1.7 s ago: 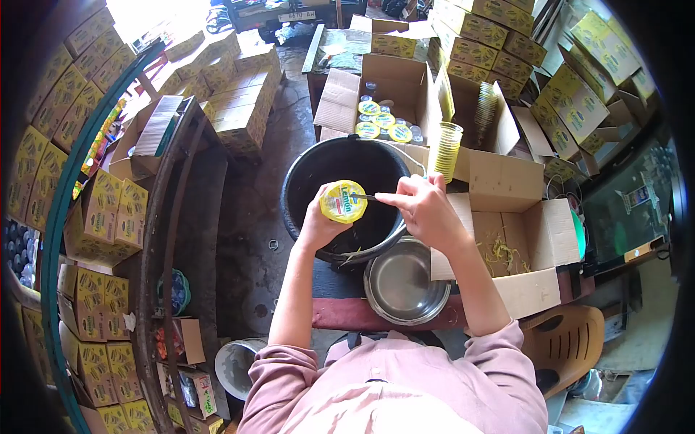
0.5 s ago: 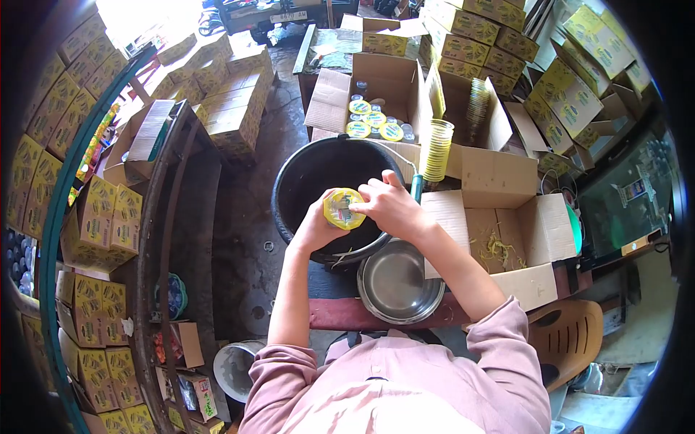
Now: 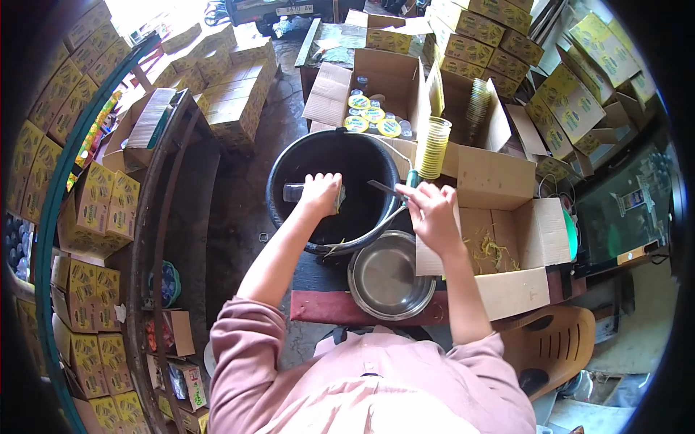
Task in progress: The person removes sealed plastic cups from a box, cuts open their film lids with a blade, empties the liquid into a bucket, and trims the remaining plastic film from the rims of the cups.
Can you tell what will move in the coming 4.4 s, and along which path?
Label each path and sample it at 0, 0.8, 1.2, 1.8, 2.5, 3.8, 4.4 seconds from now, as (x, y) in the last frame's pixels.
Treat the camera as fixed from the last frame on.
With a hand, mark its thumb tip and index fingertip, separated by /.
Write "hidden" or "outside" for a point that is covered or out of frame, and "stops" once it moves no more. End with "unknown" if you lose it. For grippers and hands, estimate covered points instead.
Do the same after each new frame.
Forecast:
clear plastic cup with yellow film lid: (308, 194) (302, 184) (298, 174) (296, 164) (324, 205) (330, 215) (329, 201)
metal cutter blade: (383, 188) (485, 245) (500, 243) (511, 257) (512, 261) (455, 275) (457, 262)
left hand: (331, 211)/(335, 182) (311, 215)/(312, 201) (305, 198)/(302, 177) (314, 185)/(309, 162) (331, 224)/(318, 202) (335, 227)/(315, 214) (349, 189)/(328, 182)
right hand: (410, 203)/(400, 190) (479, 265)/(483, 250) (497, 261)/(499, 248) (504, 268)/(508, 260) (506, 273)/(511, 263) (466, 286)/(464, 279) (466, 272)/(466, 269)

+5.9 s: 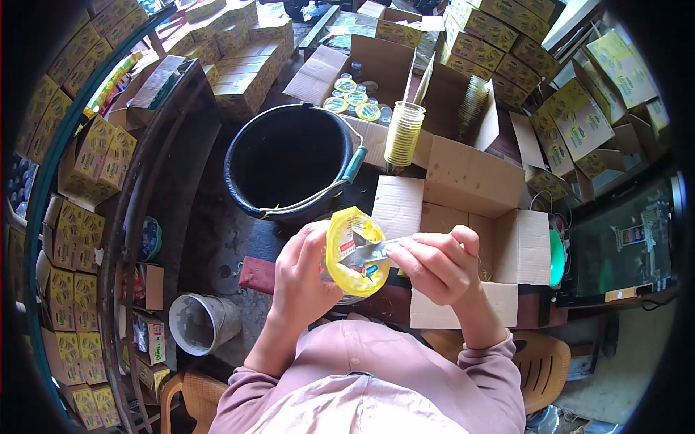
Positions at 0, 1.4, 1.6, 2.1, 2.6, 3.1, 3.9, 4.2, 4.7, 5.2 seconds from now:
clear plastic cup with yellow film lid: (354, 253) (355, 251) (356, 255) (350, 263) (352, 272) (352, 263) (357, 248) (358, 250) (351, 248) (357, 258)
metal cutter blade: (371, 253) (381, 253) (385, 256) (380, 261) (376, 263) (379, 252) (383, 240) (389, 241) (391, 244) (392, 246)
left hand: (357, 266)/(336, 226) (360, 275)/(345, 226) (361, 282)/(348, 232) (355, 298)/(353, 246) (354, 311)/(365, 270) (361, 294)/(346, 226) (370, 267)/(344, 225) (370, 271)/(348, 226) (365, 277)/(343, 223) (363, 291)/(358, 236)
right hand: (396, 258)/(394, 251) (401, 263)/(398, 256) (398, 267)/(391, 256) (396, 268)/(391, 257) (391, 273)/(384, 263) (400, 259)/(398, 258) (401, 252)/(397, 248) (396, 254)/(395, 249) (408, 254)/(404, 248) (402, 259)/(402, 255)

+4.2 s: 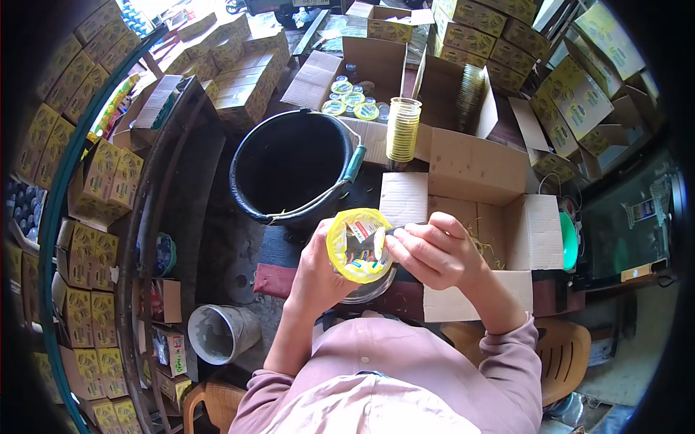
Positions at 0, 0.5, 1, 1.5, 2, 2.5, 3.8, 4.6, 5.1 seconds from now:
clear plastic cup with yellow film lid: (359, 245) (354, 244) (360, 253) (353, 249) (353, 252) (361, 268) (362, 245) (362, 244) (369, 249)
metal cutter blade: (389, 233) (391, 236) (392, 238) (387, 237) (387, 237) (389, 244) (397, 235) (398, 235) (405, 241)
left hand: (374, 265)/(347, 222) (370, 272)/(344, 220) (369, 286)/(359, 232) (364, 279)/(352, 226) (367, 281)/(360, 232) (359, 307)/(375, 262) (373, 270)/(358, 223) (371, 272)/(363, 227) (379, 273)/(363, 221)
right hand: (397, 246)/(394, 241) (410, 245)/(404, 239) (404, 250)/(402, 246) (410, 249)/(407, 242) (399, 250)/(397, 247) (401, 257)/(400, 253) (414, 249)/(410, 244) (410, 242)/(404, 239) (416, 251)/(412, 251)

